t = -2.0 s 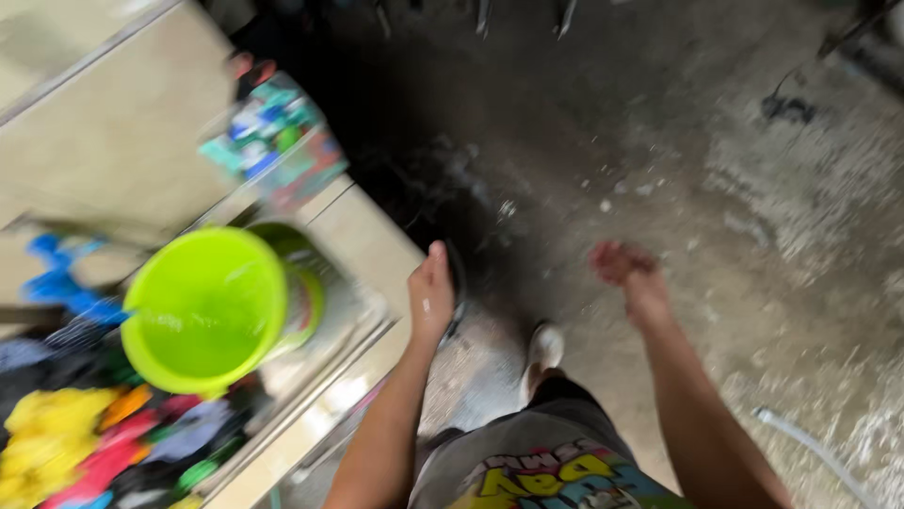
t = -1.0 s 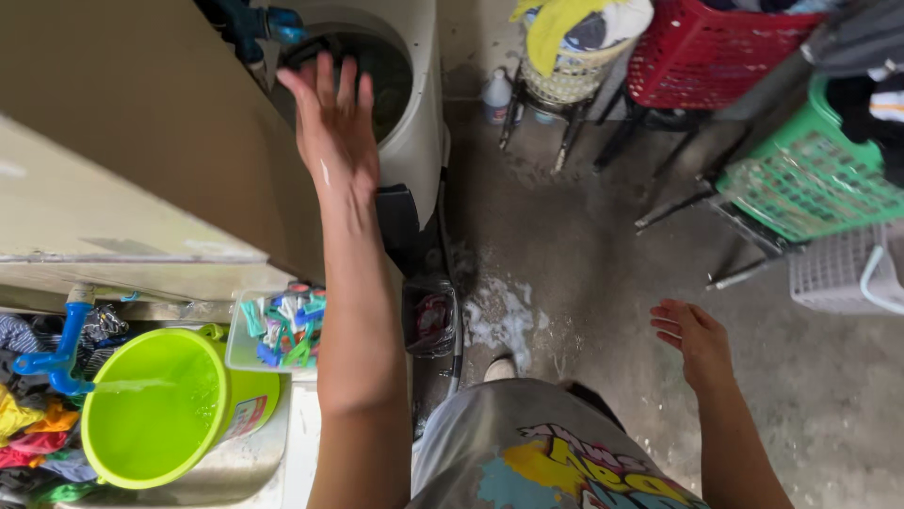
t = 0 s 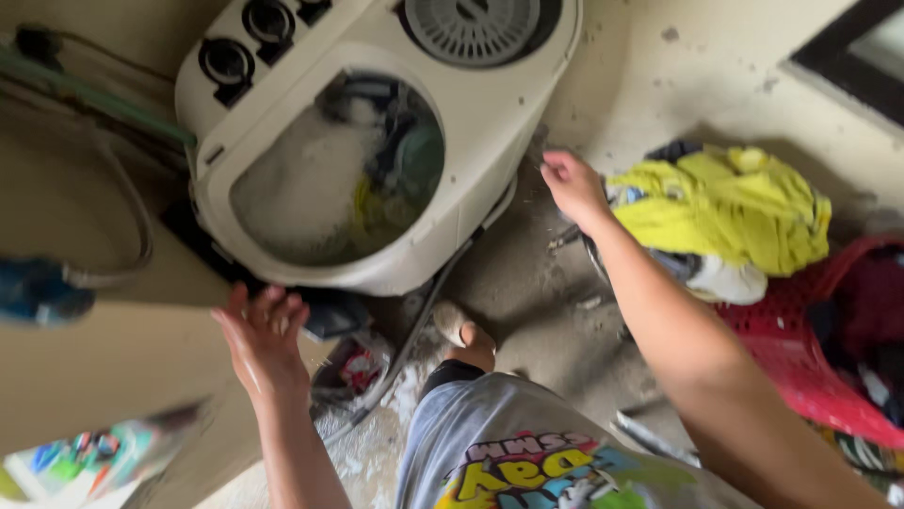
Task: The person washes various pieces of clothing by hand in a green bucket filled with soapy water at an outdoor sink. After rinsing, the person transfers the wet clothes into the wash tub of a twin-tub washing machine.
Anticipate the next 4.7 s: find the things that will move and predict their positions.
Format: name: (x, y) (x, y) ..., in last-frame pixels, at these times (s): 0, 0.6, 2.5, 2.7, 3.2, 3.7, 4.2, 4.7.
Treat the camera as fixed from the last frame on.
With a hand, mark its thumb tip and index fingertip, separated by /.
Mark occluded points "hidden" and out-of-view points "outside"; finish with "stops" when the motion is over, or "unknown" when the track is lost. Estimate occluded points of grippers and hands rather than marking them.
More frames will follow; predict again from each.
gray perforated spinner cover: (473, 14) outside hidden hidden hidden hidden hidden hidden
navy striped garment: (374, 107) (374, 107) (374, 107) (374, 107) (384, 139) (346, 108) (426, 2) (410, 60)
left hand: (215, 317)/(241, 284) (354, 199)/(348, 197) (387, 81)/(354, 45) (391, 163)/(359, 136) (393, 237)/(386, 231) (398, 198)/(334, 174) (365, 110)/(339, 96) (455, 12)/outside
right hand: (546, 169)/(549, 158) (500, 33)/outside unknown

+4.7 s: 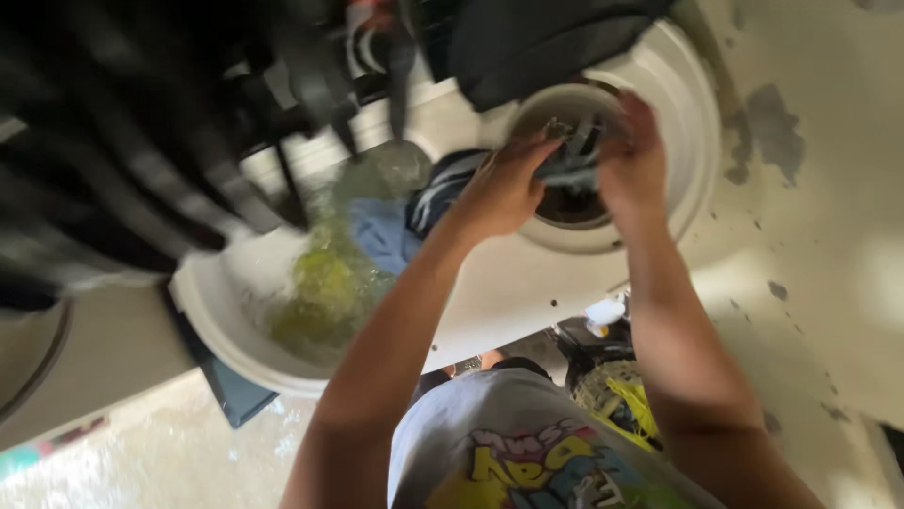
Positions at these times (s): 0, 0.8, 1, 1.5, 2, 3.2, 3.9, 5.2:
navy striped garment: (466, 177) (451, 193) (583, 141) (489, 177) (551, 149) hidden hidden hidden
plain blue garment: (381, 233) (381, 233) (381, 233) (381, 233) (370, 285) (396, 234) (446, 213) (472, 192)
left hand: (531, 185)/(547, 141) (430, 277)/(389, 230) (419, 279)/(417, 265) (362, 310)/(328, 281) (401, 271)/(386, 249) (414, 306)/(363, 245) (464, 272)/(446, 223) (420, 284)/(395, 256)
right hand: (596, 143)/(603, 100) (478, 206)/(443, 150) (647, 124)/(661, 57) (443, 224)/(401, 198) (548, 157)/(552, 118) (488, 226)/(475, 183) (501, 177)/(520, 135) (457, 237)/(415, 196)

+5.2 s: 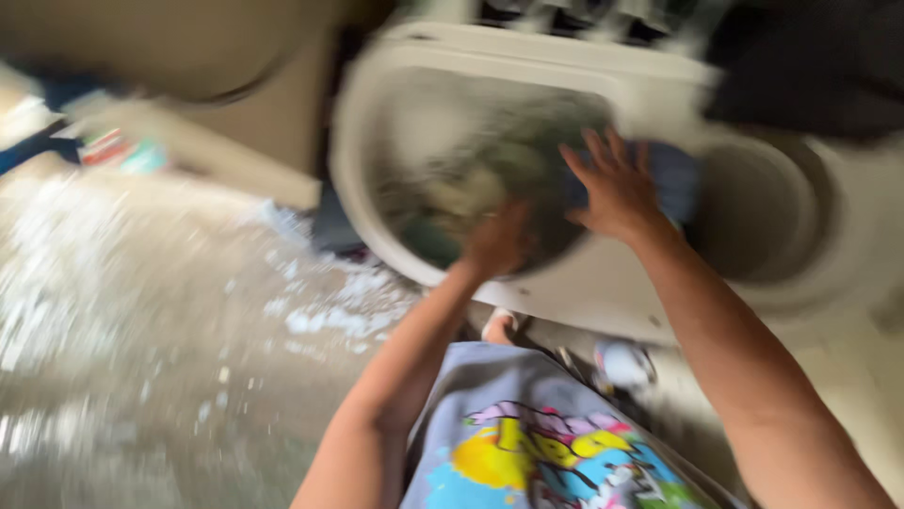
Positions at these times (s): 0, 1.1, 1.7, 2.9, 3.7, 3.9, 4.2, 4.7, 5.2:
plain blue garment: (664, 177) (739, 170) hidden hidden hidden hidden hidden hidden hidden
beige garment: (469, 195) (478, 188) (474, 214) (631, 171) (637, 168) (732, 169) (650, 160) (650, 140) (501, 184)
left hand: (531, 235)/(526, 198) (484, 230)/(488, 202) (470, 200)/(474, 184) (680, 212)/(754, 164) (564, 194)/(551, 154) (535, 176)/(533, 170) (484, 214)/(477, 191) (592, 191)/(585, 129) (463, 178)/(455, 166)
right hand: (591, 215)/(583, 156) (745, 188)/(763, 151) (507, 224)/(504, 166) (781, 186)/(775, 173) (685, 185)/(688, 116) (828, 196)/(861, 147) (728, 194)/(771, 169) (656, 203)/(695, 170) (537, 215)/(537, 173)

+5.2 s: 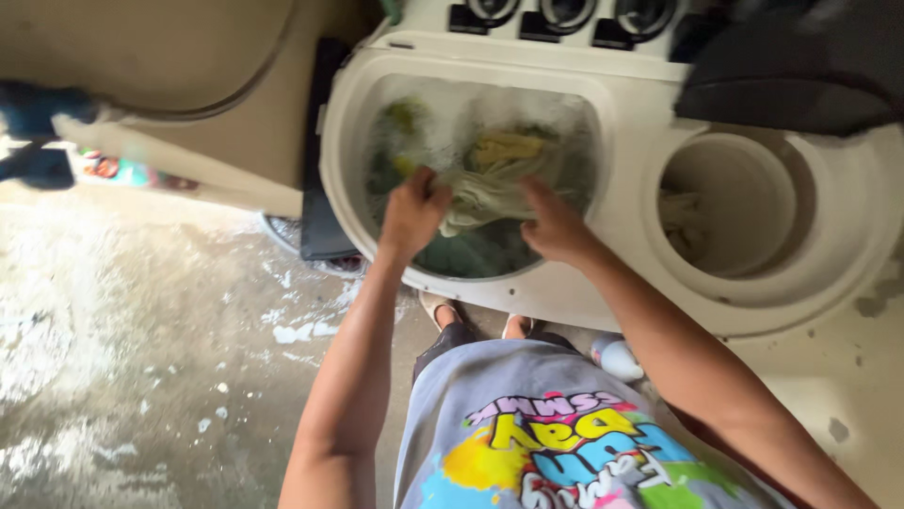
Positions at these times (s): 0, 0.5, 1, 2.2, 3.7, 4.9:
beige garment: (487, 195) (465, 181) hidden hidden hidden hidden
teal green garment: (473, 254) (431, 239) (478, 195) (570, 195) (655, 189) (708, 214)
navy striped garment: hidden hidden hidden (505, 250) (471, 224) (499, 191)
left hand: (450, 190)/(442, 178) (400, 229)/(388, 194) (458, 254)/(458, 187) (516, 198)/(503, 160) (526, 227)/(520, 189) (485, 165)/(478, 158)
right hand: (526, 223)/(524, 181) (460, 253)/(459, 243) (528, 183)/(537, 159) (587, 216)/(590, 149) (664, 208)/(677, 203) (490, 242)/(488, 191)

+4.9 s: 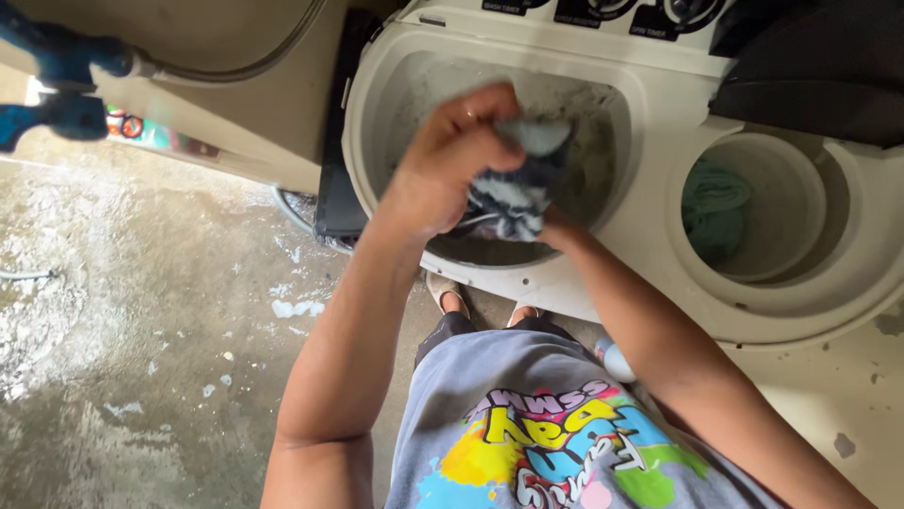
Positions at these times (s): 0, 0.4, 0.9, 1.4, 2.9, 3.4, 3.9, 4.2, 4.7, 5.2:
navy striped garment: (516, 181) (619, 166) (658, 179) (662, 183) (742, 247) stops
pale yellow garment: (498, 141) (498, 141) (498, 141) (498, 141) (498, 141) (514, 200) (654, 175) (779, 163) (671, 189) (640, 192)
left hand: (508, 152)/(500, 144) (578, 134)/(575, 125) (639, 235)/(649, 216) (490, 235)/(486, 216) (454, 205)/(440, 174) (453, 209)/(434, 163) (554, 178)/(552, 153) (749, 153)/(806, 66) (546, 191)/(538, 140) (573, 219)/(580, 155)
right hand: (501, 233)/(503, 180) (679, 160)/(678, 146) (828, 220)/(840, 204) (582, 187)/(572, 146) (533, 186)/(534, 166) (515, 198)/(508, 170) (755, 177)/(789, 128) (901, 208)/outside (574, 200)/(577, 143) (668, 195)/(669, 159)

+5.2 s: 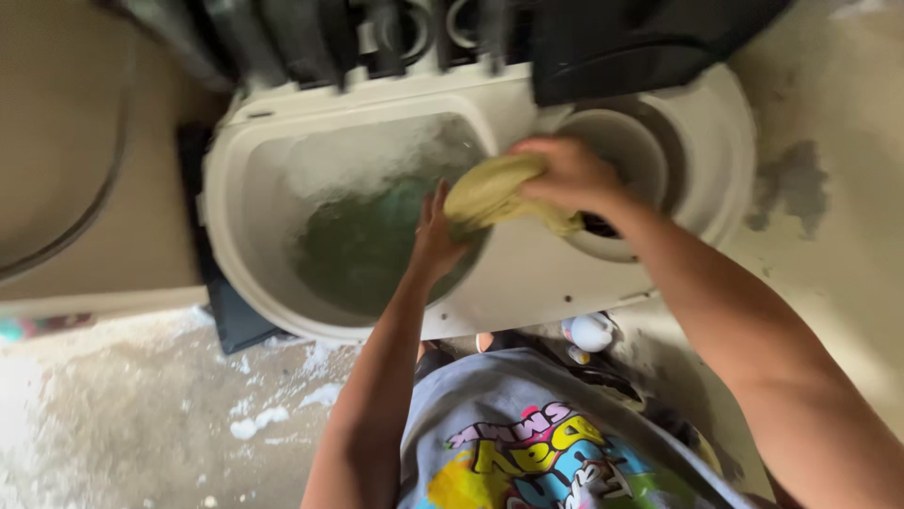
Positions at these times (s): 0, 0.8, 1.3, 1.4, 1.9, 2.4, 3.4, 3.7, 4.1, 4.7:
pale yellow garment: (506, 194) (622, 169) (622, 169) (622, 169) (622, 169) (622, 169) (622, 169) (622, 169) (622, 169) hidden
mint green garment: (388, 226) (388, 226) (388, 226) (388, 226) (336, 221) (404, 184) (506, 189) (481, 193) (656, 124) (587, 179)
left hand: (464, 237)/(444, 179) (422, 203)/(405, 179) (297, 292)/(277, 270) (292, 287)/(273, 264) (394, 263)/(345, 206) (402, 159)/(373, 122) (389, 266)/(354, 234) (440, 263)/(405, 198) (538, 141)/(511, 82) (554, 199)/(600, 150)
right hand: (524, 190)/(512, 159) (563, 135)/(557, 130) (403, 246)/(413, 203) (388, 261)/(401, 240) (384, 215)/(375, 219) (461, 242)/(470, 186) (468, 210)/(461, 194) (515, 190)/(492, 156) (758, 130)/(797, 80) (596, 205)/(610, 138)

